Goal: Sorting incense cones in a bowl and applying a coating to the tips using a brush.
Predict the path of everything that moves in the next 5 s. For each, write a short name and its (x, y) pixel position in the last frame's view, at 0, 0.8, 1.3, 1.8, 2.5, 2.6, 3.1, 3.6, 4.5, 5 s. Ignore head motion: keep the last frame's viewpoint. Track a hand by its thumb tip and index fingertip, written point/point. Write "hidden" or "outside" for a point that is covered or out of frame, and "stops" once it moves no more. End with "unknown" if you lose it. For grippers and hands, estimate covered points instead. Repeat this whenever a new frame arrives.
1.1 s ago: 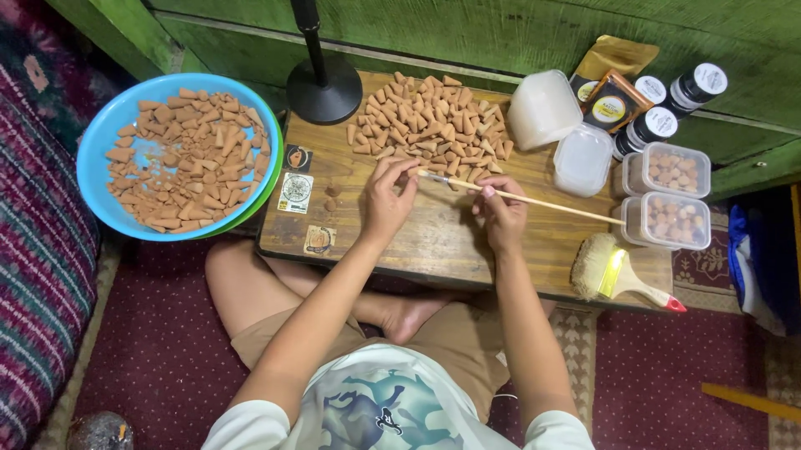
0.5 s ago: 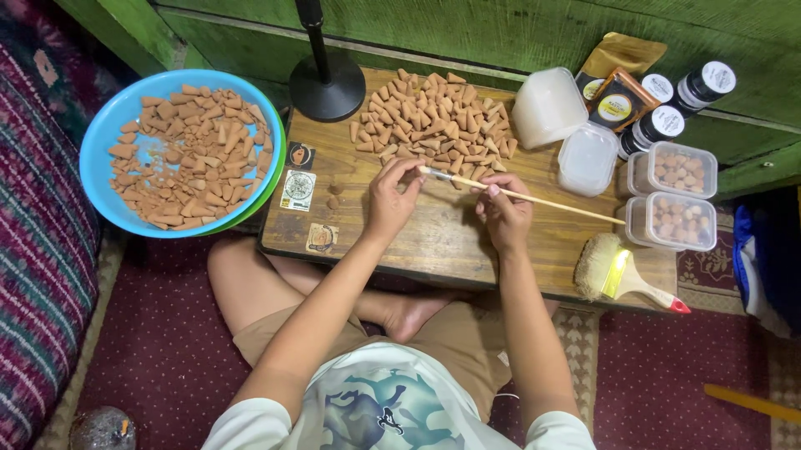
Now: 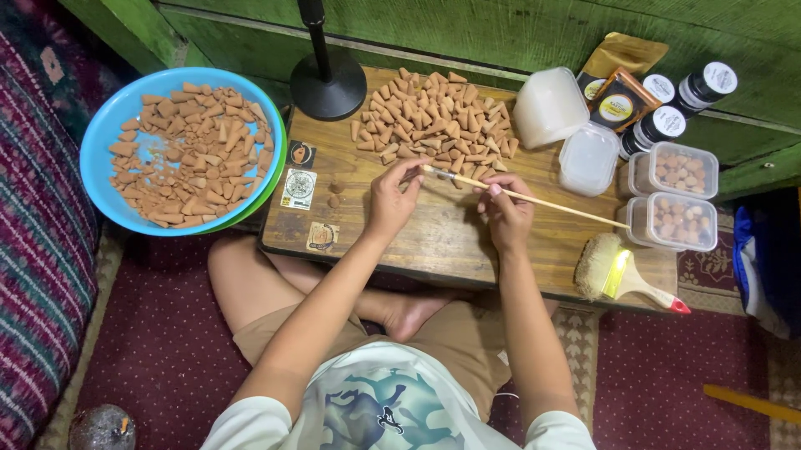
thin long-handled wooden paintbrush: (526, 198) (529, 201) (530, 199) (529, 202) (524, 197) (524, 197) (529, 203) (525, 197) (452, 208) (460, 206)
small brown incense cone: (419, 169) (422, 172) (422, 170) (418, 171) (417, 170) (417, 171) (423, 169) (419, 172) (326, 217) (330, 215)
left hand: (421, 180)/(427, 164) (422, 180)/(428, 164) (425, 179)/(429, 159) (423, 181)/(423, 167) (422, 176)/(424, 165) (420, 178)/(424, 166) (424, 176)/(423, 166) (418, 184)/(420, 173) (327, 222)/(318, 217) (331, 222)/(320, 215)
right hand: (494, 185)/(488, 179) (491, 187)/(488, 182) (497, 187)/(492, 181) (493, 189)/(487, 182) (495, 185)/(489, 180) (491, 184)/(486, 180) (491, 184)/(487, 180) (487, 182)/(484, 179) (411, 195)/(409, 192) (420, 192)/(418, 188)

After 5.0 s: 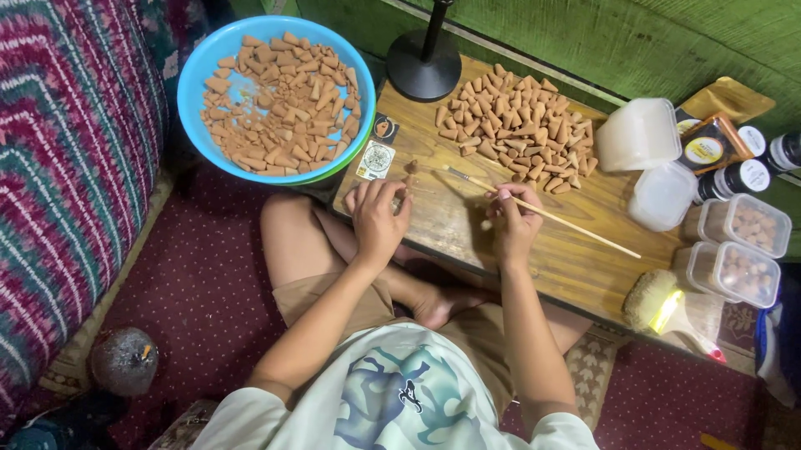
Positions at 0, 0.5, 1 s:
thin long-handled wooden paintbrush: (542, 212) (557, 222) (639, 227)
left hand: (409, 200)/(403, 191) (414, 201)/(403, 187) (520, 197)/(528, 170)
right hand: (505, 190)/(501, 186) (523, 199)/(519, 195) (608, 195)/(604, 191)

